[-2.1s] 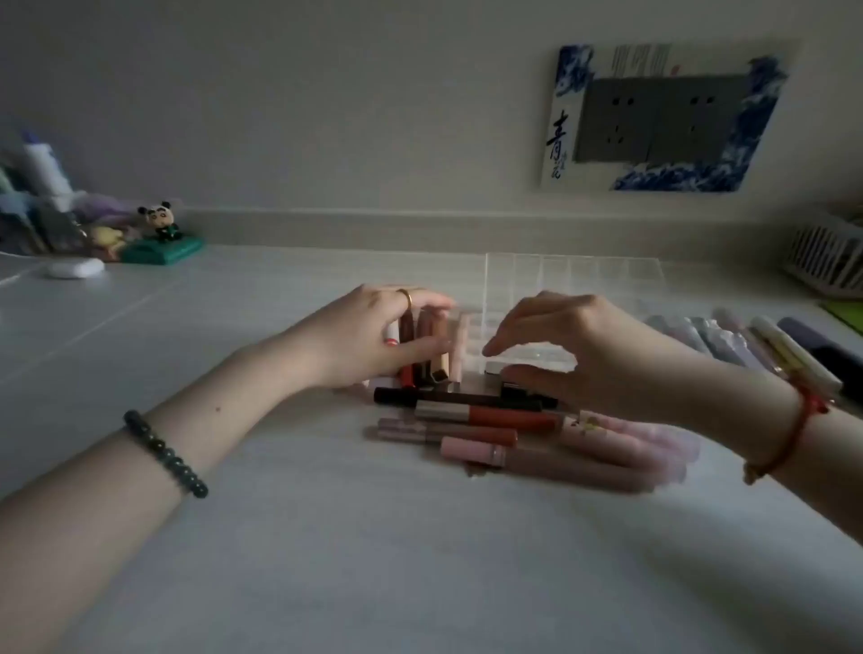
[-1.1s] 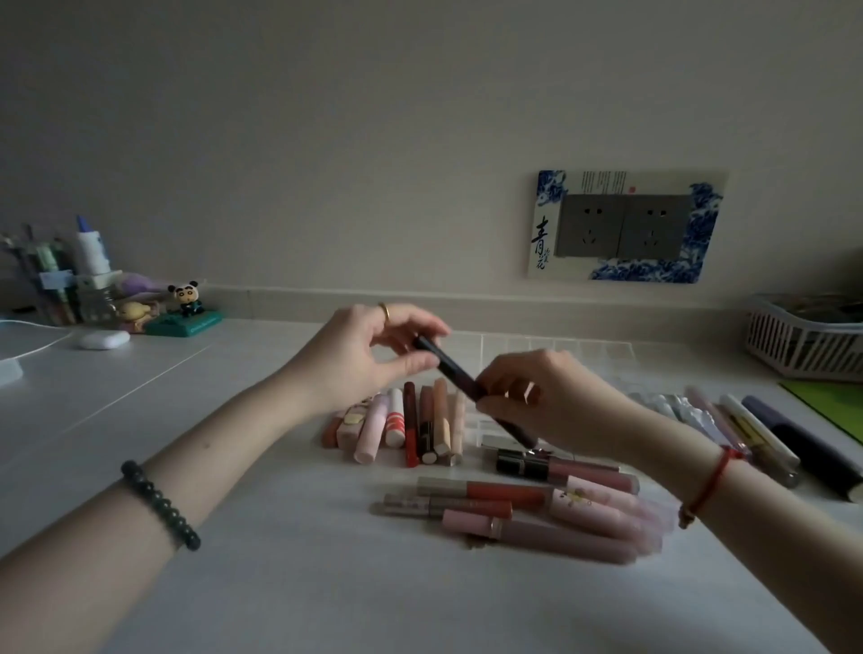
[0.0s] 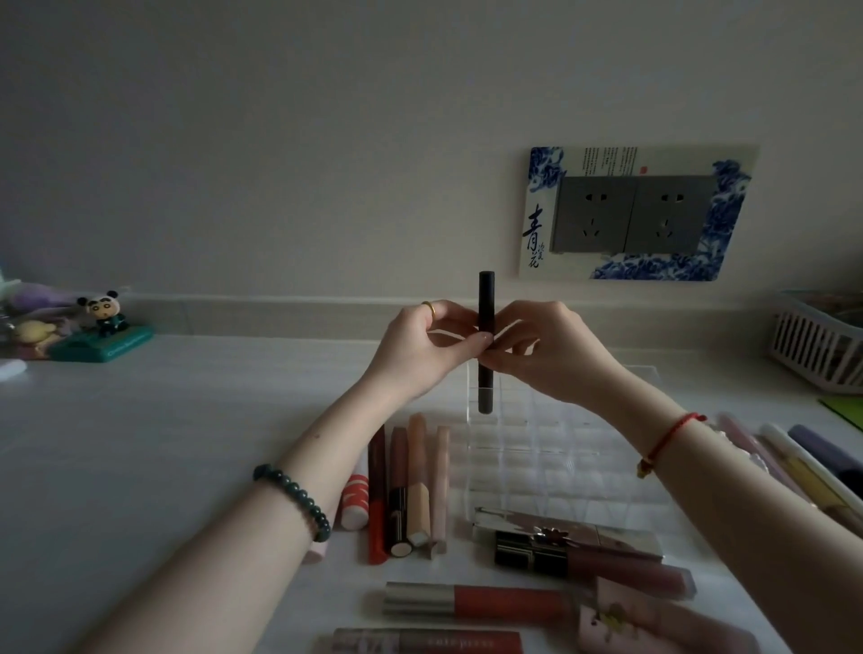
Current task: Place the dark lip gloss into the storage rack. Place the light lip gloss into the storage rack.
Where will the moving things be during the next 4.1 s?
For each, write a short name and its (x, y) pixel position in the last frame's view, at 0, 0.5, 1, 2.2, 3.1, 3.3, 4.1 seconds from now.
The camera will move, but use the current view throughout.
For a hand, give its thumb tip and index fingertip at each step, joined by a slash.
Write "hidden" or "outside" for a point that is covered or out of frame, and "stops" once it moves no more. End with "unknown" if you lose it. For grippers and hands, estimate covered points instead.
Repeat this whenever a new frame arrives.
peach lip gloss with beige cap: (418, 477) (418, 477) (418, 477) hidden (555, 314) (553, 284) (539, 311)
left hand: (490, 335)/(487, 323) (490, 339)/(489, 322) (485, 329)/(482, 304) (414, 407)/(428, 401) (565, 361)/(553, 334) (562, 330)/(556, 316) (525, 339)/(522, 298)
right hand: (479, 355)/(480, 338) (481, 364)/(480, 336) (489, 356)/(495, 312) (404, 534)/(379, 521) (580, 205)/(572, 218) (544, 270)/(548, 243) (528, 302)/(536, 279)

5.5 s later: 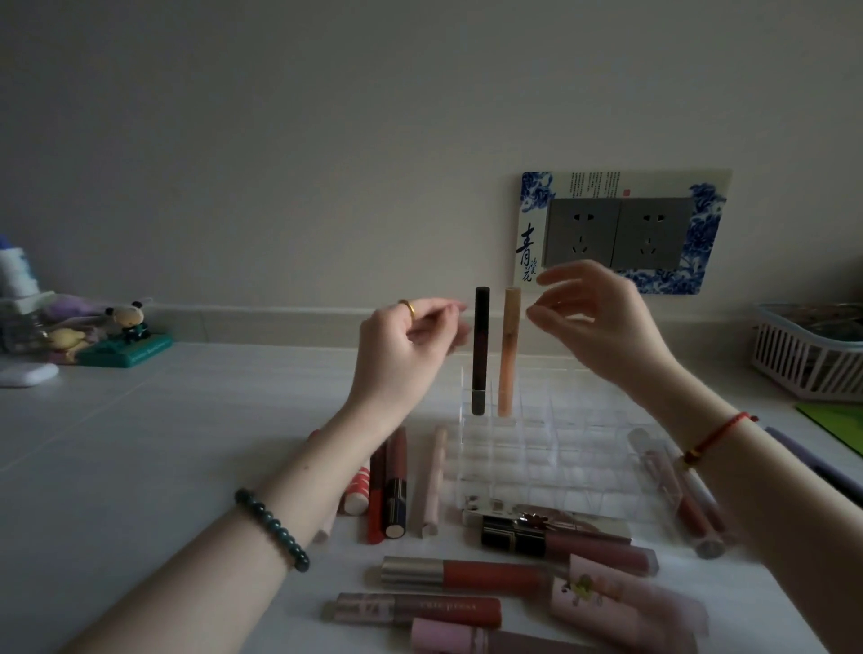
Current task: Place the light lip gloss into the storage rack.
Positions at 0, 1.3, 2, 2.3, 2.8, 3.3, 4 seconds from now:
pale pink frosted lip gloss: (434, 480) (411, 461) (537, 313) (549, 311) (545, 327) (539, 358) (536, 359)
left hand: (453, 310)/(470, 305) (414, 415)/(449, 418) (544, 361)/(540, 344) (529, 350)/(539, 324) (532, 372)/(539, 335) (530, 386)/(536, 350) (525, 377)/(529, 342)
right hand: (529, 314)/(535, 283) (413, 453)/(397, 445) (541, 295)/(537, 258) (549, 299)/(553, 266) (547, 318)/(551, 287) (534, 350)/(540, 323) (543, 347)/(544, 310)

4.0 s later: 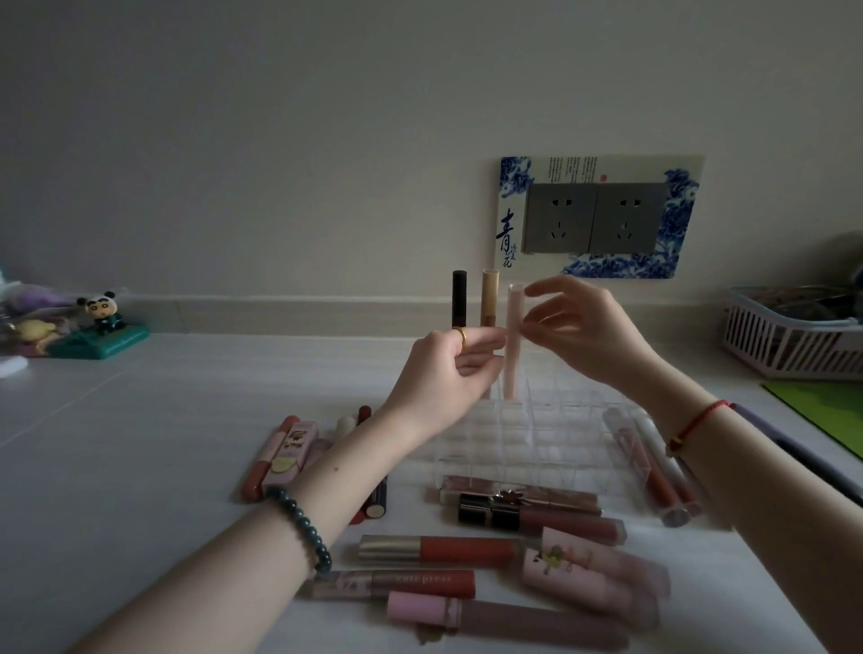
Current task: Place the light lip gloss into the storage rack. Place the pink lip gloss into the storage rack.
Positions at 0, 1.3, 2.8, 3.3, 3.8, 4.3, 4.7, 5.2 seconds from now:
pink-capped lip gloss with bear charm: (508, 620) (488, 612) (548, 319) (548, 334) stops
left hand: (502, 359)/(506, 325) outside/(461, 608) (548, 336)/(546, 297) (543, 346)/(540, 311) (539, 343)/(539, 308) (532, 322)/(534, 303) (690, 382)/(670, 338) (766, 534)/(683, 393)
right hand: (520, 330)/(521, 294) (499, 641)/(476, 616) (546, 328)/(543, 302) (539, 335)/(542, 313) (540, 340)/(538, 311) (545, 335)/(550, 299) (682, 321)/(673, 290) (667, 397)/(649, 391)

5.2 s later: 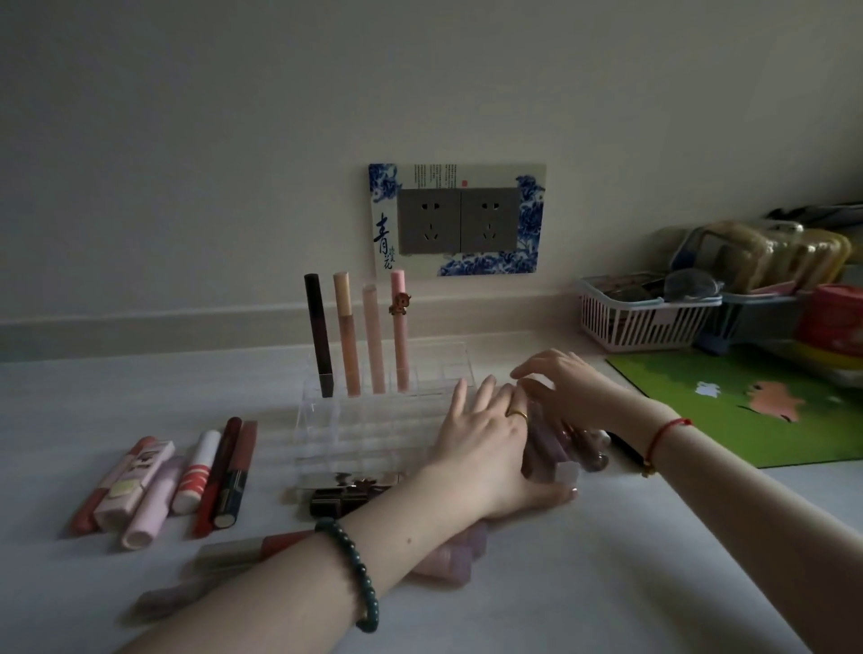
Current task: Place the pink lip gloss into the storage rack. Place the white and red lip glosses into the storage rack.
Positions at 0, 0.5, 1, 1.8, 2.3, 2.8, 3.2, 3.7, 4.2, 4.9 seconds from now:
lilac lip gloss with white figurine cap: (550, 445) (547, 429) (504, 328) (443, 301) (428, 310) (425, 333) stops
white-capped lip gloss with pink base: (508, 435) (508, 435) (508, 435) (508, 435) (508, 435) (508, 435) (508, 435) (508, 435) (514, 432) (524, 427)
left hand: (579, 482)/(523, 371) (577, 465)/(527, 363) (516, 406)/(511, 346) (455, 351)/(456, 324) (410, 366)/(420, 315) (414, 375)/(419, 327) (419, 370)/(420, 326) (469, 375)/(468, 334) (535, 472)/(524, 403) (538, 440)/(541, 380)
right hand: (519, 377)/(508, 373) (517, 365)/(509, 365) (508, 278)/(496, 248) (447, 258)/(448, 232) (428, 275)/(435, 251) (418, 304)/(427, 276) (415, 309)/(434, 270) (474, 283)/(471, 258) (492, 375)/(484, 371) (496, 361)/(492, 346)

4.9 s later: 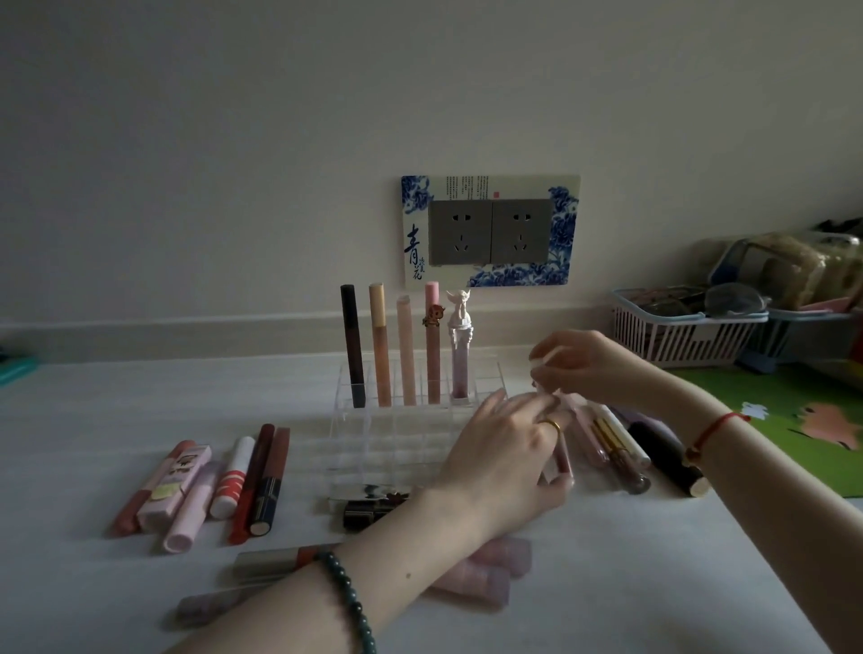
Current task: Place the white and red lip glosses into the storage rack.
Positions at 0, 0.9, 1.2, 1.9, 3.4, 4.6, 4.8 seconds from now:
white-capped lip gloss with pink base: (560, 445) (387, 317) (335, 341) (344, 369) stops
red Colorkey lip gloss: (252, 483) (252, 483) (252, 483) (252, 483) (252, 483) (268, 324) (345, 303)
left hand: (575, 460)/(578, 396) (405, 337)/(399, 330) (354, 347)/(346, 340) (358, 376)/(356, 370) (228, 401)/(240, 389) (281, 362)/(309, 358) (359, 353)/(370, 355)
right hand: (530, 375)/(525, 360) (383, 286)/(387, 247) (334, 310)/(338, 277) (342, 358)/(350, 316) (228, 514)/(210, 466) (269, 266)/(254, 259) (361, 224)/(349, 208)

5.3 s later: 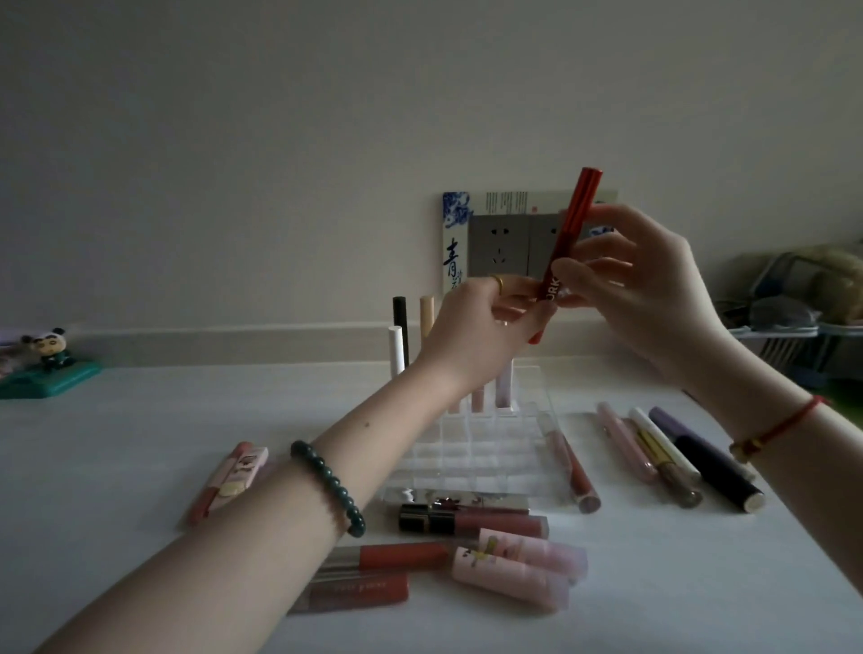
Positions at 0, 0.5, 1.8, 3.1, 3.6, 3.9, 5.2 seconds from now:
red Colorkey lip gloss: (564, 253) (539, 322) (534, 350) stops
red-brown lip gloss with clear cap: (573, 467) (573, 467) (573, 467) (591, 461) (542, 380) (459, 347) (422, 384)
left hand: (552, 298)/(555, 285) (533, 352)/(531, 309) (544, 394)/(535, 340) (613, 488)/(626, 413) (556, 471)/(531, 348) (474, 383)/(468, 354) (421, 395)/(418, 365)
right hand: (550, 265)/(560, 218) (535, 327)/(533, 292) (557, 348)/(554, 312) (582, 394)/(559, 386) (557, 360)/(536, 309) (462, 328)/(467, 280) (424, 367)/(428, 326)

